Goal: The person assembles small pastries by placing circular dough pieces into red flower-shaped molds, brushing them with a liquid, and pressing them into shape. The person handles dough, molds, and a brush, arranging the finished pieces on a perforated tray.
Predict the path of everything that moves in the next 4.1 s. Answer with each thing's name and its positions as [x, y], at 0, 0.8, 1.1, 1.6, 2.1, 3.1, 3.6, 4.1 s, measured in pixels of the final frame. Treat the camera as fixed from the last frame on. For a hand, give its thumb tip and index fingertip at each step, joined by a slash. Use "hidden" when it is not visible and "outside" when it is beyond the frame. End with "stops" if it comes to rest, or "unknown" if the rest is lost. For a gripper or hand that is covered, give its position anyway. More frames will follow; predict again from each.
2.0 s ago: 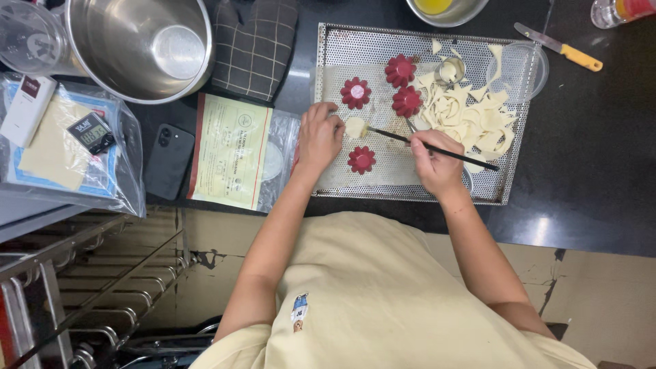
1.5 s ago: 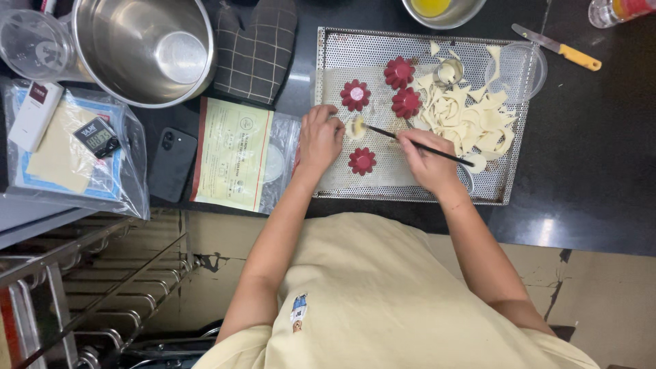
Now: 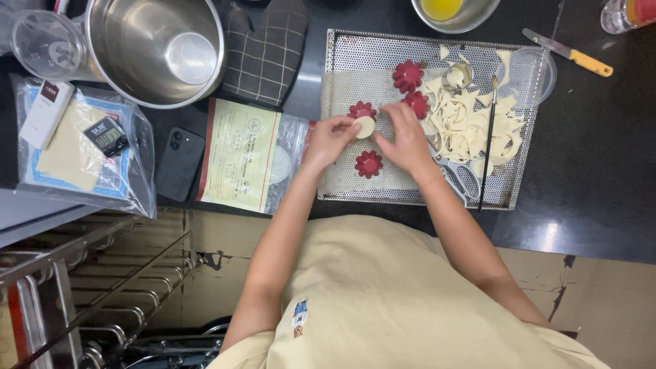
round dough disc: [363, 127] [366, 115] [369, 119] [381, 128] [422, 180] [393, 187] [407, 194] [432, 216]
red flower-shaped mold: [361, 112] [366, 106] [368, 111] [374, 121] [432, 172] [460, 190] [491, 213] [512, 290]
left hand: [358, 127]/[359, 125] [364, 114]/[354, 102] [366, 119]/[357, 109] [382, 131]/[372, 112] [423, 193]/[408, 144] [397, 194]/[378, 154] [410, 201]/[397, 164] [430, 223]/[422, 187]
right hand: [374, 140]/[380, 111] [360, 129]/[372, 99] [362, 133]/[371, 104] [370, 144]/[377, 103] [436, 183]/[445, 161] [561, 132]/[562, 132] [563, 175]/[559, 171] [607, 177]/[598, 157]

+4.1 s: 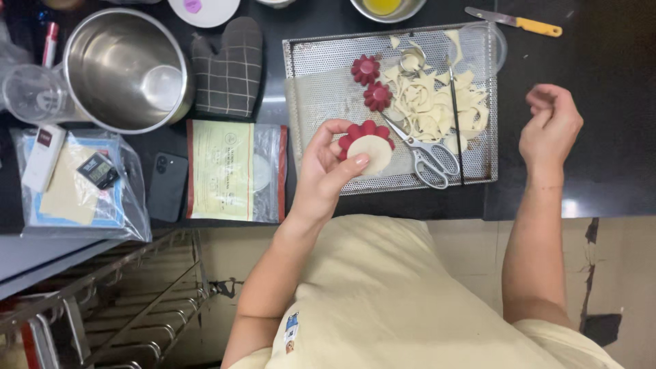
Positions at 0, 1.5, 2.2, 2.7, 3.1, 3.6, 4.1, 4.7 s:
red flower-shaped mold: [365, 138] [355, 133] [352, 135] [355, 135] [354, 136] [357, 144] stops
left hand: [365, 159]/[355, 130] [341, 138]/[348, 126] [337, 139]/[342, 126] [340, 139]/[349, 128] [340, 142]/[348, 131] [341, 148]/[350, 138] stops
right hand: [551, 106]/[538, 89] [356, 153]/[367, 114] [358, 146]/[359, 111] [360, 145]/[363, 116] [357, 151]/[360, 117] [366, 159]/[359, 122] [361, 166]/[359, 124] [358, 170]/[357, 126]

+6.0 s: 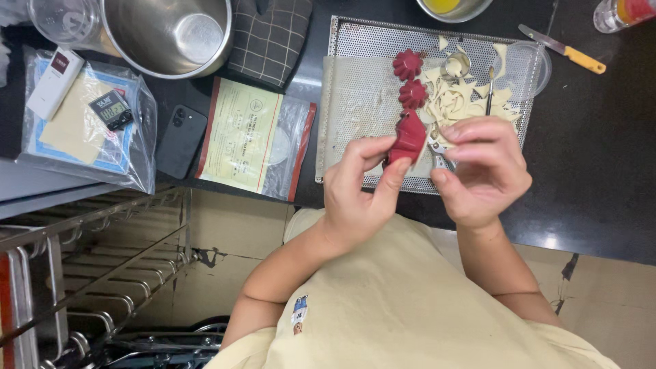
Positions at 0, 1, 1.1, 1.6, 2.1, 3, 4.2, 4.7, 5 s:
round dough disc: hidden [445, 169] [445, 169] [352, 104] [339, 101] [347, 119] [346, 124] [340, 115] [346, 121]
red flower-shaped mold: [407, 141] [425, 169] [425, 169] [353, 110] [334, 100] [344, 111] [343, 116] [331, 116] [336, 115]
red flower-shaped mold: hidden [365, 149] [365, 149] [365, 149] [357, 151] [351, 165] [388, 123] [327, 144] [306, 140]
left hand: [404, 162]/[388, 140] [439, 199]/[410, 181] [440, 201]/[409, 182] [317, 101]/[335, 89] [336, 108]/[326, 90] [347, 119]/[337, 101] [351, 126]/[341, 106] [301, 112]/[327, 102] [307, 121]/[326, 105]
right hand: [428, 168]/[446, 144] [440, 196]/[449, 172] [440, 196]/[449, 172] [371, 174]/[377, 129] [361, 170]/[366, 137] [360, 176]/[358, 158] [421, 120]/[427, 89] [384, 138]/[397, 93] [376, 142]/[399, 97]

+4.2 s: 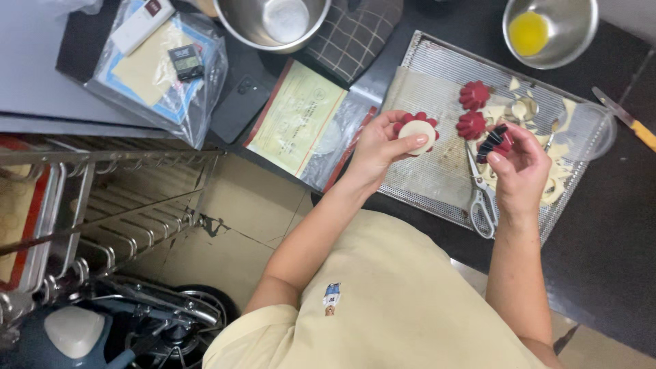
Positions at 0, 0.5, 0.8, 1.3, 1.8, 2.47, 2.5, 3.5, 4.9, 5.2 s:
round dough disc: [416, 136] [412, 126] [422, 133] [437, 145] hidden hidden hidden hidden hidden hidden
red flower-shaped mold: [415, 128] [403, 124] [413, 125] [426, 138] [427, 147] [458, 213] [460, 213] hidden hidden hidden
red flower-shaped mold: [495, 144] [459, 146] [463, 140] [450, 145] [440, 139] [471, 207] [474, 207] [426, 109] [414, 114] [427, 108]
red flower-shaped mold: [474, 95] [474, 95] [474, 95] [474, 95] [474, 95] [474, 95] [474, 95] [475, 83] [439, 145] [436, 147]
left hand: [422, 139]/[415, 118] [377, 113]/[403, 110] [385, 123]/[404, 113] [405, 137]/[420, 126] [426, 153]/[429, 130] [432, 231]/[446, 206] [433, 230]/[447, 207] [430, 121]/[420, 113] [420, 122]/[416, 107] [433, 117]/[423, 99]
right hand: [492, 152]/[504, 125] [453, 159]/[479, 120] [448, 160]/[486, 124] [435, 170]/[470, 133] [429, 166]/[462, 130] [457, 227]/[474, 214] [456, 225]/[474, 214] [468, 95]/[488, 64] [434, 157]/[445, 129] [466, 124]/[489, 97]

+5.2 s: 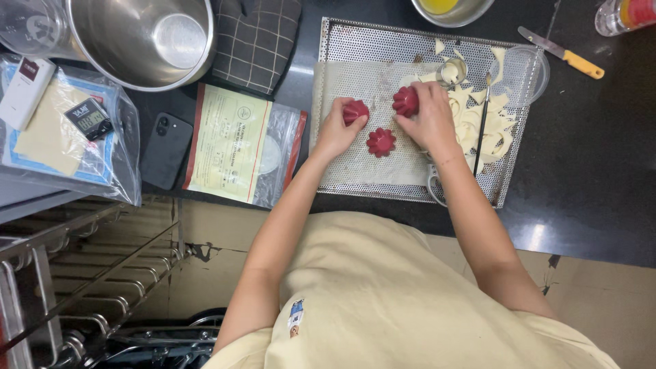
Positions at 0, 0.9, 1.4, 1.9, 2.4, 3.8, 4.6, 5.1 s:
red flower-shaped mold: [407, 100] [412, 146] [405, 152] [405, 152] [404, 152] [301, 125] [315, 128] [348, 163]
left hand: [365, 118]/[350, 100] [419, 177]/[408, 117] [402, 176]/[404, 126] [401, 173]/[402, 130] [402, 174]/[403, 130] [307, 148]/[288, 105] [324, 150]/[308, 117] [358, 173]/[349, 152]
right hand: [398, 118]/[412, 86] [430, 157]/[403, 122] [417, 165]/[402, 126] [419, 165]/[401, 126] [420, 165]/[401, 129] [349, 130]/[342, 100] [347, 145]/[340, 102] [459, 114]/[460, 111]

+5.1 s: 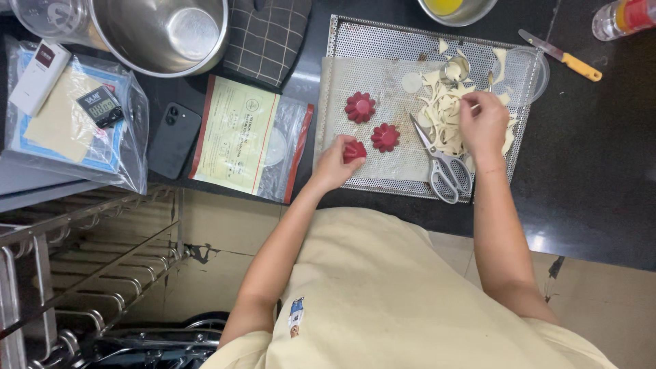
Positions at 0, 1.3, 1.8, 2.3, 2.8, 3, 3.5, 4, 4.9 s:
black-handled pastry brush: [489, 86] [489, 86] [489, 86] [489, 86] [489, 86] [489, 86] [489, 86] [480, 131] [584, 10]
red flower-shaped mold: [354, 152] [376, 69] stops
zip bag with yellow label and red edges: [252, 139] [248, 131] [247, 124] [243, 114] [242, 119] [244, 117] [239, 130] [248, 132] [248, 132]
round dough disc: hidden hidden hidden hidden hidden hidden [311, 149] [353, 151] [386, 148]
left hand: [364, 160]/[354, 140] [284, 156]/[279, 155] [224, 151]/[223, 144] [206, 148]/[202, 143] [219, 148]/[215, 140] [223, 145]/[218, 137] [287, 162]/[273, 147] [353, 152]/[346, 147] [385, 153]/[384, 131]
right hand: [464, 101]/[465, 99] [298, 172]/[292, 165] [252, 147]/[245, 140] [220, 149]/[222, 141] [208, 149]/[211, 136] [201, 141]/[201, 130] [312, 157]/[308, 139] [479, 130]/[492, 117] outside/[548, 4]

